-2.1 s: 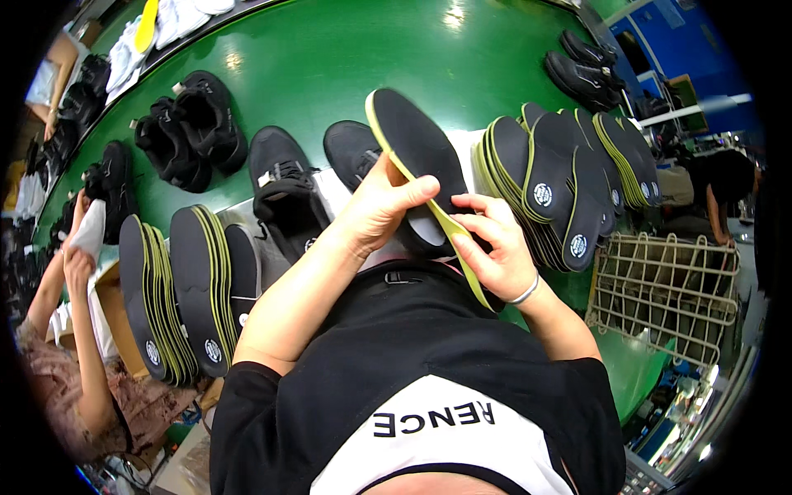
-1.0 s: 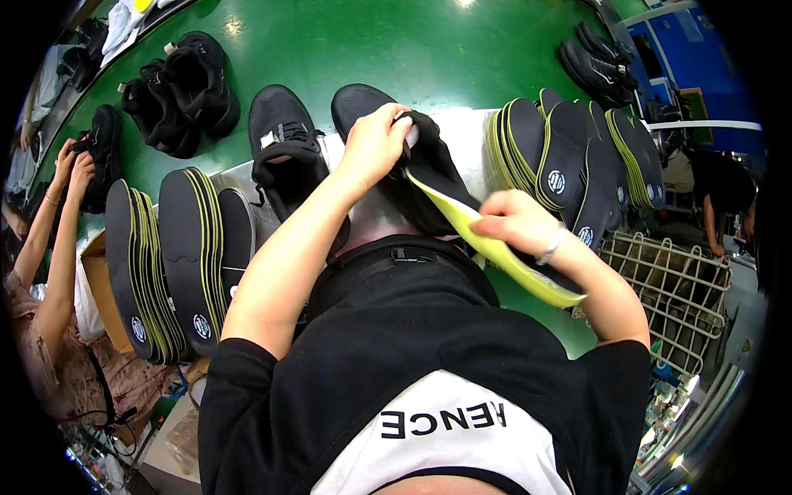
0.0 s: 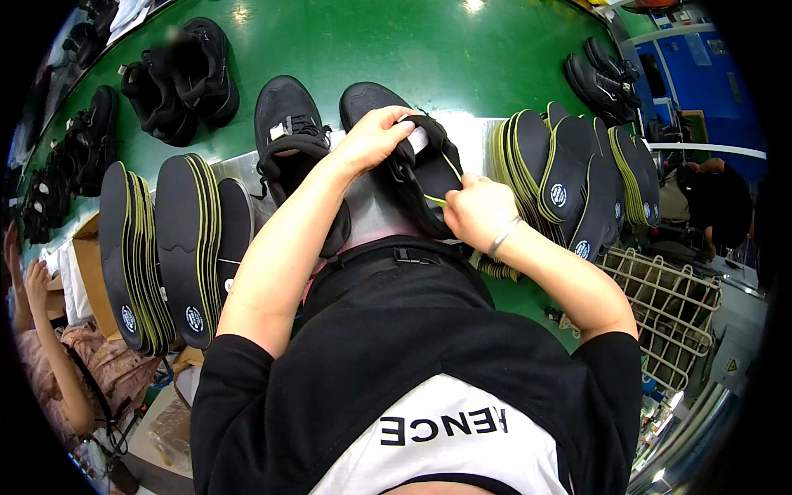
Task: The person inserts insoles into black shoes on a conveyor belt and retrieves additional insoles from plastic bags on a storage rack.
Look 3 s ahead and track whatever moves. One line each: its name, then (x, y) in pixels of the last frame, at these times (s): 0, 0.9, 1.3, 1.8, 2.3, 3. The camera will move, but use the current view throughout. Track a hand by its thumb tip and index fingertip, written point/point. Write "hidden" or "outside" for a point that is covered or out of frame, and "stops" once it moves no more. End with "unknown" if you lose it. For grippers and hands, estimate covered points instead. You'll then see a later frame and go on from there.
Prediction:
right hand: (451, 209)/(460, 207) (440, 205)/(435, 193) (443, 216)/(443, 212) (445, 227)/(440, 210) (372, 147)/(374, 133) (432, 213)/(409, 188)

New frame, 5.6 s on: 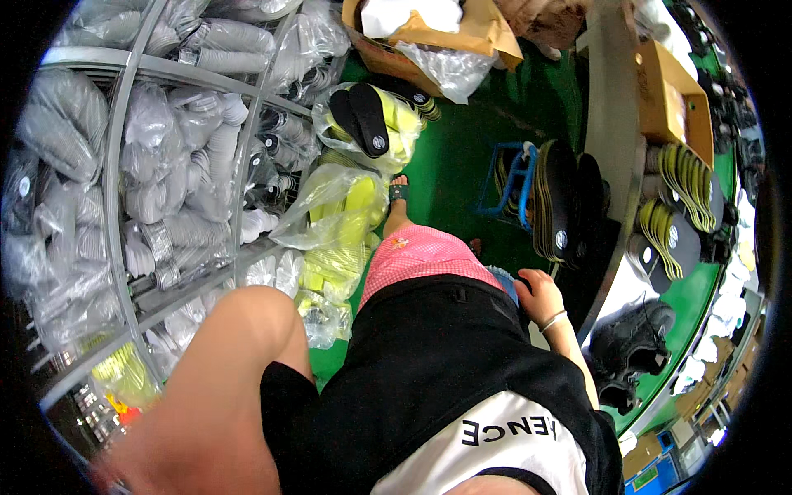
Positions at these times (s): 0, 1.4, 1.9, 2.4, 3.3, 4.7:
stack of black and yellow insoles: hidden (327, 224) (327, 224) (336, 205) (327, 233) (391, 212)
right hand: (517, 284)/(522, 272) (437, 288)/(441, 282) (432, 291)/(433, 286) (435, 291)/(436, 286) (437, 293)/(436, 288) (413, 196)/(404, 195)

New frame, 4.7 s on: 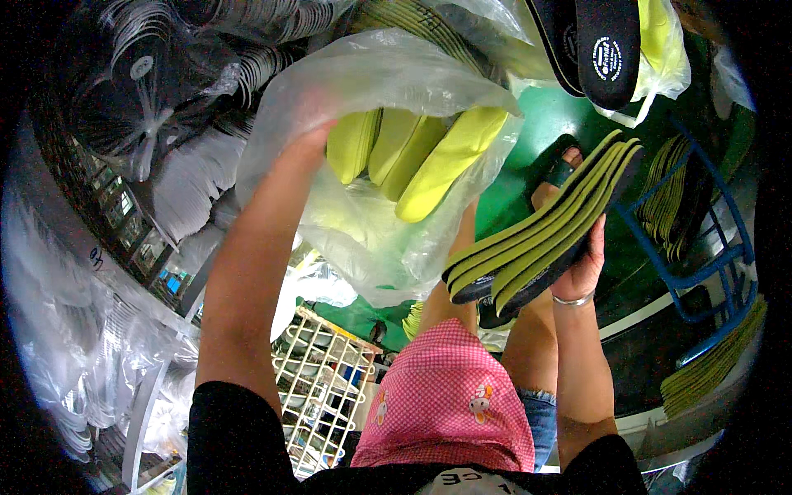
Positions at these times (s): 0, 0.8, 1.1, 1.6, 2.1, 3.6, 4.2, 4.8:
clear plastic bag: (377, 161) (379, 141) (377, 153) (388, 179) (375, 147) hidden hidden hidden
stack of black and yellow insoles: (544, 229) (522, 251) (530, 252) (578, 266) (626, 300) (604, 461) hidden outside
stack of black and yellow insoles: (353, 142) (357, 150) (342, 126) (358, 205) (319, 135) (458, 465) hidden outside
left hand: (315, 80)/(308, 71) (348, 102)/(331, 87) (340, 131)/(326, 108) (354, 233)/(366, 198) (288, 145)/(292, 98) (541, 451)/(559, 359) unknown
right hand: (603, 220)/(578, 189) (548, 261)/(533, 240) (547, 271)/(533, 243) (586, 303)/(576, 252) (629, 339)/(625, 284) (635, 490)/(633, 455) unknown

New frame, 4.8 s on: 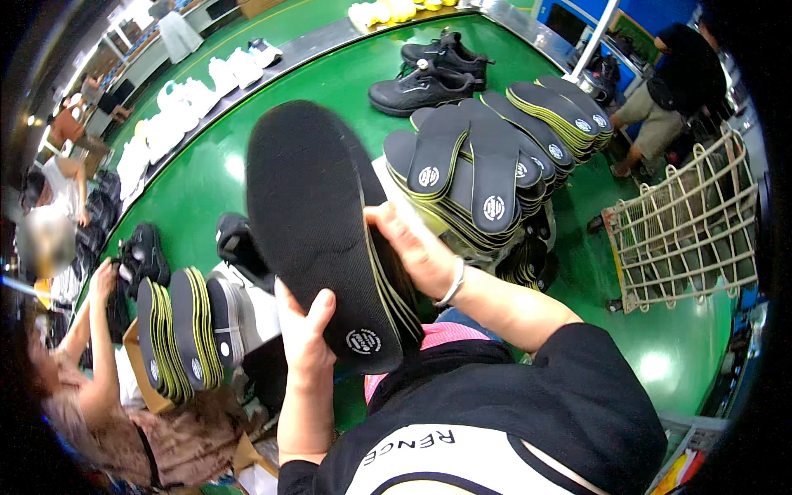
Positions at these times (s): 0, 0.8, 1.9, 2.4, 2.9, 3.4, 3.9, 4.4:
black sneaker: (309, 222) (309, 222) (290, 226) (231, 175) stops
black sneaker: (243, 247) (243, 247) (236, 239) (197, 206) stops
black sneaker: (421, 92) (421, 92) (412, 98) (413, 101) (419, 90) (287, 104) (287, 261) (264, 325)
black sneaker: (445, 58) (445, 58) (427, 55) (429, 58) (426, 57) (285, 57) (286, 207) (275, 306)
stack of black and yellow insoles: (377, 254) (515, 166) (522, 172) hidden hidden hidden hidden hidden
stack of black and yellow insoles: (319, 235) (461, 155) (443, 141) (443, 141) (443, 141) (443, 141) (443, 141) hidden
left hand: (334, 294)/(299, 251) (451, 146)/(435, 144) (260, 241)/(255, 249) (233, 193)/(218, 187) (305, 265)/(294, 265) (318, 294)/(311, 293) (338, 382)/(334, 381) (396, 415)/(403, 415)
right hand: (375, 223)/(348, 223) (515, 142)/(526, 135) (446, 83)/(450, 77) (438, 83)/(439, 82) (450, 78)/(453, 71) (325, 77)/(340, 67) (322, 259)/(338, 244) (302, 354)/(303, 353)

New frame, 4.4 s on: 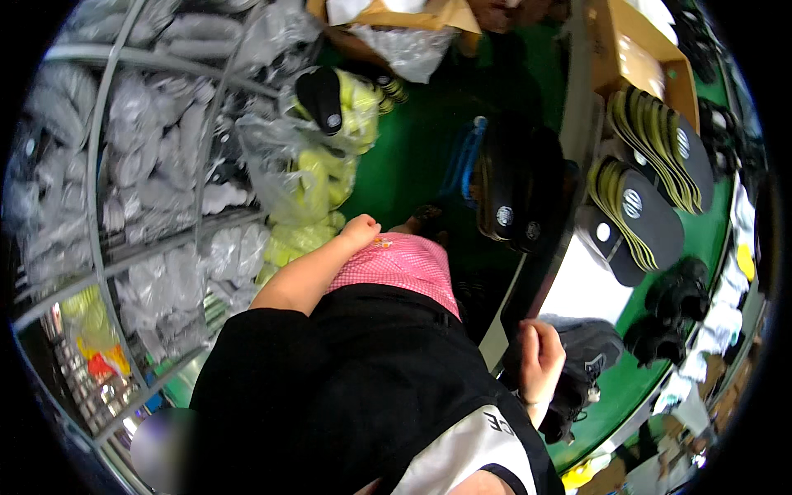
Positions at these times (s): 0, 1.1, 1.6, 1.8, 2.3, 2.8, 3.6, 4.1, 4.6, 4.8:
clear plastic bag: (297, 167) (288, 174) (295, 176) (289, 174) (295, 168) (300, 176) (306, 173) (340, 158) (370, 188) (343, 155)
stack of black and yellow insoles: hidden (310, 167) (319, 170) (320, 172) (324, 175) (327, 183) (361, 167) (407, 157) (384, 188) (392, 178)
stack of black and yellow insoles: hidden (300, 186) (306, 183) (304, 182) (307, 182) (310, 193) (311, 211) (331, 214) (332, 173) (349, 198)
left hand: (379, 226)/(373, 225) (291, 199)/(293, 201) (309, 186)/(298, 180) (291, 192)/(283, 179) (305, 184)/(294, 181) (313, 191)/(301, 189) (310, 208)/(309, 198) (319, 218)/(328, 205) (317, 160)/(342, 158) (349, 177)/(363, 190)
right hand: (530, 331)/(529, 326) (325, 177)/(332, 169) (307, 186)/(334, 168) (311, 182)/(327, 173) (321, 184)/(334, 174) (328, 194)/(333, 185) (360, 185)/(368, 175) (407, 168)/(410, 163) (389, 202)/(392, 194) (375, 190)/(378, 185)

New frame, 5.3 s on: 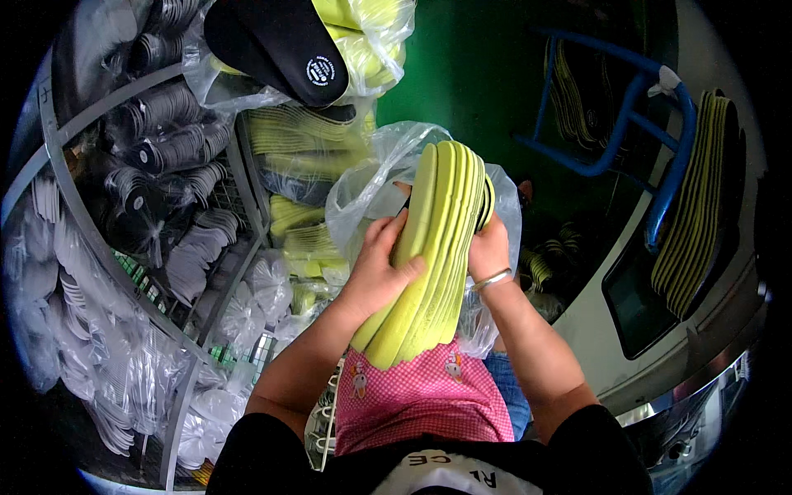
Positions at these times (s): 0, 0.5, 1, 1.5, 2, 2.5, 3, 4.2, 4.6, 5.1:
clear plastic bag: (415, 217) (425, 222) (430, 224) (467, 236) (462, 228) (466, 226) (466, 225) (411, 210) (390, 217) (492, 252)
stack of black and yellow insoles: (484, 204) (455, 203) (449, 216) (495, 222) (486, 218) (492, 216) (492, 217) (436, 210) (424, 209) (270, 217)
stack of black and yellow insoles: (423, 254) (403, 235) (297, 217) (297, 153) (273, 209) (307, 154) (314, 151) (293, 151) (307, 172) (307, 172)
left hand: (427, 264)/(401, 209) (425, 265)/(383, 195) (275, 218)/(270, 187) (269, 148)/(276, 144) (238, 206)/(250, 194) (279, 148)/(290, 140) (287, 146)/(291, 148) (273, 147)/(251, 148) (408, 219)/(416, 188) (228, 207)/(244, 196)
right hand: (456, 221)/(465, 207) (444, 221)/(460, 206) (487, 215)/(489, 201) (520, 225)/(521, 211) (514, 221)/(513, 205) (516, 220)/(515, 205) (517, 223)/(516, 202) (461, 212)/(454, 181) (441, 210)/(437, 188) (496, 297)/(509, 272)

